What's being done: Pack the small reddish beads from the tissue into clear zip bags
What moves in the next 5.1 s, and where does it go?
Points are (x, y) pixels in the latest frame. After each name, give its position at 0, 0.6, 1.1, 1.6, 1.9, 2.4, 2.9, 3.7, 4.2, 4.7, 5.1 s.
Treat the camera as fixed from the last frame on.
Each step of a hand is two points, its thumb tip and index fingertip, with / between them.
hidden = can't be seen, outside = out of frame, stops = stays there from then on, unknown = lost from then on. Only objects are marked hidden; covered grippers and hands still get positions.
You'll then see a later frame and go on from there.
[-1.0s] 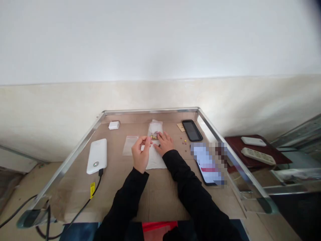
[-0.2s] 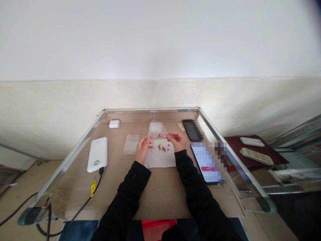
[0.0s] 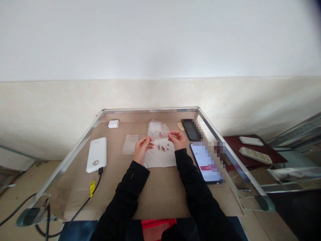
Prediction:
clear zip bag: (159, 138) (157, 139) (155, 138) (154, 148) (156, 147) (155, 146) (153, 137) (157, 134) (157, 134) (160, 133) (157, 137)
left hand: (150, 139)/(152, 139) (150, 140)/(151, 140) (146, 139)/(146, 140) (154, 143)/(154, 142) (155, 144)/(156, 144) (151, 145)/(151, 146) (149, 140)/(147, 135) (151, 140)/(151, 140) (150, 139)/(150, 140) (146, 139)/(151, 139) (145, 138)/(150, 138)
right hand: (169, 134)/(171, 134) (165, 136)/(168, 137) (165, 136)/(167, 135) (155, 144)/(153, 141) (156, 143)/(154, 144) (161, 140)/(160, 142) (163, 138)/(160, 139) (162, 137)/(163, 137) (163, 135)/(161, 138) (170, 132)/(165, 132) (167, 131)/(163, 138)

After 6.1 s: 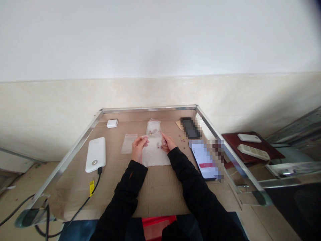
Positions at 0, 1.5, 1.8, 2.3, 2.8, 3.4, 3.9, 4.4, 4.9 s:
clear zip bag: (154, 141) (129, 143) stops
clear zip bag: hidden (154, 127) (154, 127) (154, 127) (154, 127) (153, 126) (151, 138) (150, 141) (147, 151)
left hand: (147, 138)/(147, 138) (126, 142)/(122, 139) (131, 140)/(126, 137) (136, 141)/(134, 138) (137, 143)/(134, 140) (137, 142)/(132, 139) (139, 139)/(141, 137) (142, 141)/(143, 143) (149, 145)/(148, 145)
right hand: (162, 132)/(165, 141) (157, 142)/(159, 143) (158, 140)/(158, 140) (154, 143)/(155, 136) (154, 144)/(155, 136) (155, 142)/(157, 132) (160, 136)/(160, 135) (160, 136)/(161, 135) (150, 146)/(148, 144)

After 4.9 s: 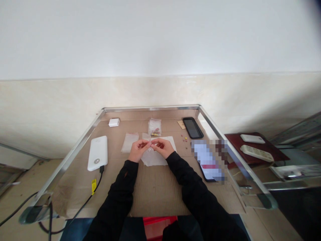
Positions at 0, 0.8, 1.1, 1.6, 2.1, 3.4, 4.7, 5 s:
clear zip bag: (149, 151) (150, 151) (150, 152) (152, 151) (153, 148) (153, 134) (160, 130) (154, 139)
left hand: (151, 144)/(150, 144) (151, 144)/(150, 144) (151, 144)/(151, 145) (152, 146)/(152, 149) (151, 147)/(150, 152) (146, 139)/(147, 139) (143, 138)/(148, 138) (144, 138)/(149, 138)
right hand: (152, 146)/(150, 143) (151, 148)/(149, 144) (152, 147)/(150, 144) (154, 147)/(152, 149) (159, 141)/(157, 142) (161, 135)/(162, 135) (172, 128)/(167, 134) (161, 133)/(162, 143)

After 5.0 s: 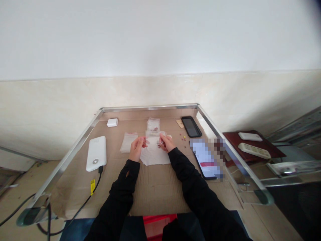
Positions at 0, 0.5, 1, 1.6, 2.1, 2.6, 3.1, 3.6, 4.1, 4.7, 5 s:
clear zip bag: (153, 139) (153, 140) (153, 140) (150, 142) (130, 141) (129, 142) (132, 141) (133, 141) (132, 141) (130, 140) (129, 142)
left hand: (142, 138)/(147, 138) (146, 140)/(147, 140) (147, 141)/(147, 140) (143, 139)/(143, 137) (123, 140)/(121, 139) (126, 142)/(120, 139) (141, 143)/(129, 134) (142, 147)/(133, 136) (142, 145)/(132, 137) (135, 136)/(124, 132) (137, 137)/(129, 131)
right hand: (159, 133)/(161, 142) (160, 132)/(163, 142) (162, 131)/(165, 141) (164, 131)/(167, 140) (164, 131)/(166, 140) (162, 131)/(164, 139) (165, 129)/(165, 136) (161, 132)/(162, 137) stops

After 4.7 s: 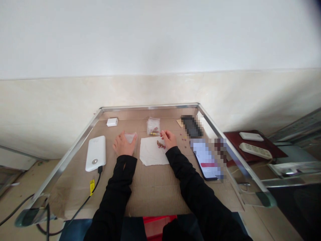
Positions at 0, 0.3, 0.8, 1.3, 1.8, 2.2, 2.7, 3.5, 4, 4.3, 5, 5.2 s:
clear zip bag: (153, 126) (153, 126) (153, 126) (153, 126) (153, 125) (152, 133) (155, 131) (155, 140) (156, 142) (156, 142) (154, 135) (155, 133)
left hand: (135, 136)/(123, 132) (137, 137)/(128, 131) (138, 135)/(125, 126) (155, 134)/(150, 127) (156, 134)/(151, 127) (148, 133)/(143, 128) (152, 135)/(144, 129) (157, 137)/(156, 138) (156, 139)/(156, 142) (155, 139)/(156, 142) (156, 138)/(154, 133) (155, 137)/(153, 132)
right hand: (162, 131)/(160, 135) (162, 131)/(160, 135) (164, 131)/(161, 135) (164, 131)/(161, 135) (164, 131)/(161, 135) (164, 131)/(163, 131) (162, 133)/(164, 130) (157, 138)/(157, 136) (159, 139)/(159, 138) (159, 139)/(160, 138) (161, 134)/(161, 134) (161, 134)/(161, 136)

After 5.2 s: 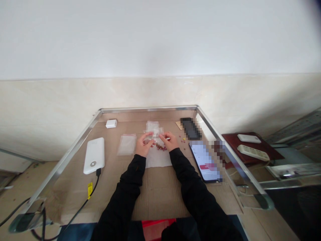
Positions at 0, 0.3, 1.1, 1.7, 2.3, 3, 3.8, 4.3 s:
left hand: (155, 139)/(153, 133) (154, 138)/(152, 133) (150, 135)/(152, 132) (151, 137)/(150, 135) (149, 135)/(148, 135) stops
right hand: (160, 136)/(161, 138) (163, 132)/(159, 135) (167, 129)/(163, 137) (165, 130)/(166, 139) (169, 129)/(170, 138) (158, 138)/(162, 144) (158, 139)/(159, 143) (157, 139)/(157, 143)

